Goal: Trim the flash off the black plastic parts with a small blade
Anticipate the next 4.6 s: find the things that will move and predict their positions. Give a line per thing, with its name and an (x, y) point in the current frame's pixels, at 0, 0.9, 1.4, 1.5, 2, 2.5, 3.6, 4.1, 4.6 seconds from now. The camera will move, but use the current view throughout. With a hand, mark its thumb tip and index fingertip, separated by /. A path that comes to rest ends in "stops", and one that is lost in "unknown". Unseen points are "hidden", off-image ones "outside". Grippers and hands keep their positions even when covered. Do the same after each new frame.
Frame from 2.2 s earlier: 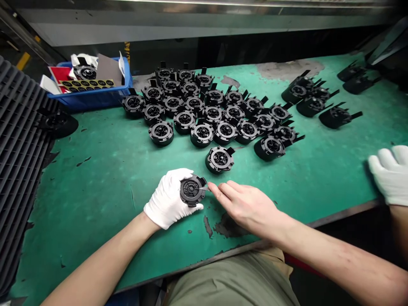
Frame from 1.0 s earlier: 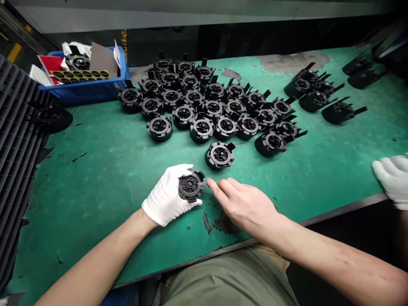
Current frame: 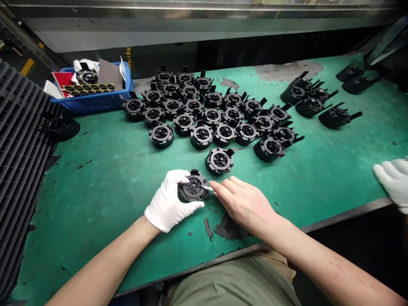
small metal trimming blade: (208, 188) (206, 186) (216, 178) (218, 178) (213, 177) (207, 179) (202, 183) (205, 183) (209, 182)
left hand: (201, 203)/(187, 180) (202, 203)/(191, 169) stops
right hand: (219, 192)/(213, 184) (222, 188)/(213, 185) (224, 187)/(217, 177) (226, 187)/(219, 176) (217, 184)/(210, 173) (213, 184)/(206, 181) (218, 195)/(206, 184) unknown

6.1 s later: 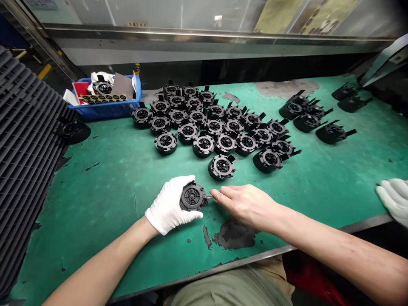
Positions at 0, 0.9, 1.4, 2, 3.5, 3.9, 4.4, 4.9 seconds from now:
round black plastic part with tabs: (193, 196) (191, 196) (192, 196) (193, 197) (198, 204) (199, 205) stops
small metal trimming blade: (209, 196) (210, 204) (205, 199) (203, 197) (222, 196) (217, 209) (216, 209) (216, 206)
left hand: (201, 216)/(192, 178) (199, 207)/(187, 178) (207, 212)/(191, 184) (203, 207)/(190, 179) (185, 217)/(198, 182) (202, 222)/(202, 188) (200, 220)/(202, 190) (203, 225)/(202, 190)
right hand: (231, 200)/(214, 193) (220, 211)/(213, 199) (214, 206)/(210, 195) (222, 208)/(214, 202) (233, 202)/(225, 193) (232, 215)/(222, 204) (238, 212)/(222, 206) (229, 206)/(219, 201)

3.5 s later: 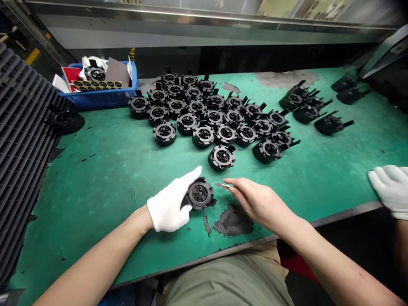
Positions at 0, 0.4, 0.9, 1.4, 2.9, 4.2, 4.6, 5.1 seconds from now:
small metal trimming blade: (222, 185) (218, 198) (217, 199) (217, 195) (214, 200) (228, 192) (219, 195) (214, 194)
left hand: (186, 206)/(199, 171) (202, 211)/(203, 177) (200, 209)/(203, 179) (204, 214)/(203, 180) (212, 218)/(202, 181) (205, 213)/(204, 175) (201, 212)/(206, 176) (202, 211)/(207, 179)
right hand: (234, 191)/(226, 183) (232, 203)/(223, 193) (239, 200)/(222, 196) (230, 195)/(220, 191) (234, 204)/(223, 199) (237, 201)/(229, 192) (225, 199)/(219, 192) (223, 194)/(227, 196)

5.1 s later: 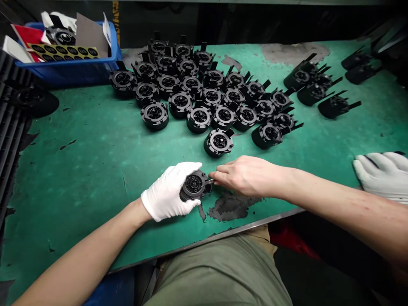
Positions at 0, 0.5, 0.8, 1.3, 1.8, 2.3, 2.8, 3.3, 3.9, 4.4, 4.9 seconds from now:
small metal trimming blade: (210, 181) (209, 180) (208, 178) (206, 176) (207, 178) (216, 189) (211, 187) (210, 184) (209, 185) (215, 188) (221, 196)
left hand: (197, 199)/(202, 166) (197, 199)/(201, 167) (197, 200)/(201, 167) (196, 199)/(202, 167) (197, 200)/(201, 167) (206, 212)/(197, 162) (209, 209)/(198, 166) (209, 208)/(198, 167) (209, 208)/(199, 168) (205, 204)/(197, 163) (204, 203)/(197, 163)
right hand: (219, 181)/(223, 182) (215, 180)/(218, 177) (216, 177)/(217, 176) (217, 171)/(219, 175) (218, 174)/(221, 178) (227, 193)/(218, 182) (225, 195)/(215, 179) (234, 198)/(216, 182) (234, 192)/(219, 186) (226, 195)/(218, 187) (226, 198)/(225, 199)

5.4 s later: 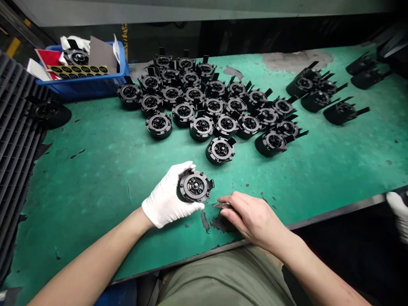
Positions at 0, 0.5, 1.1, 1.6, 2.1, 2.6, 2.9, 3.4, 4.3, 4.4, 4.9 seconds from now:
round black plastic part with tabs: (194, 186) (197, 187) (196, 187) (195, 185) (194, 183) (192, 187) (190, 192) (180, 194) stops
small metal trimming blade: (221, 205) (221, 198) (219, 198) (221, 193) (217, 192) (228, 188) (211, 190) (213, 194) (200, 191) (200, 190) (198, 188)
left hand: (203, 206)/(190, 163) (197, 203)/(195, 166) (192, 200)/(195, 166) (192, 198)/(191, 164) (199, 207)/(188, 162) (193, 198)/(188, 177) (185, 189)/(187, 180) (186, 179)/(186, 179) (179, 178)/(192, 175) (179, 178)/(192, 175) (180, 178)/(188, 176)
right hand: (225, 210)/(221, 203) (225, 206)/(219, 196) (223, 206)/(217, 194) (215, 198)/(211, 182) (212, 194)/(207, 187) (223, 193)/(217, 181) (215, 201)/(207, 188) (218, 202)/(210, 194) (213, 191)/(204, 192) (213, 189)/(204, 191) (206, 188)/(213, 196)

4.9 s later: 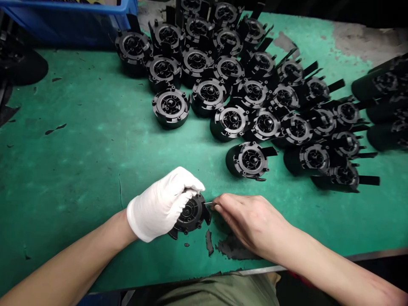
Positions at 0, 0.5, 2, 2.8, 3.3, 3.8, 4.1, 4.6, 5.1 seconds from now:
round black plastic part with tabs: (190, 212) (191, 213) (188, 217) (188, 216) (189, 217) (195, 217) (209, 211) (201, 209) (206, 225)
small metal trimming blade: (209, 203) (210, 203) (207, 210) (209, 214) (209, 216) (232, 200) (241, 200) (258, 220) (229, 223)
left hand: (189, 191)/(201, 190) (190, 190)/(201, 190) (193, 195)/(204, 200) (191, 195)/(204, 201) (191, 195)/(204, 199) (189, 202)/(200, 202) (210, 236)/(212, 180) (204, 218)/(207, 189) (194, 227)/(213, 215)
right hand: (220, 208)/(227, 219) (217, 205)/(231, 215) (234, 214)/(228, 217) (219, 217)/(230, 231) (227, 231)/(216, 220) (235, 207)/(225, 209) (243, 209)/(225, 195) (249, 219)/(249, 197) (242, 236)/(230, 219)

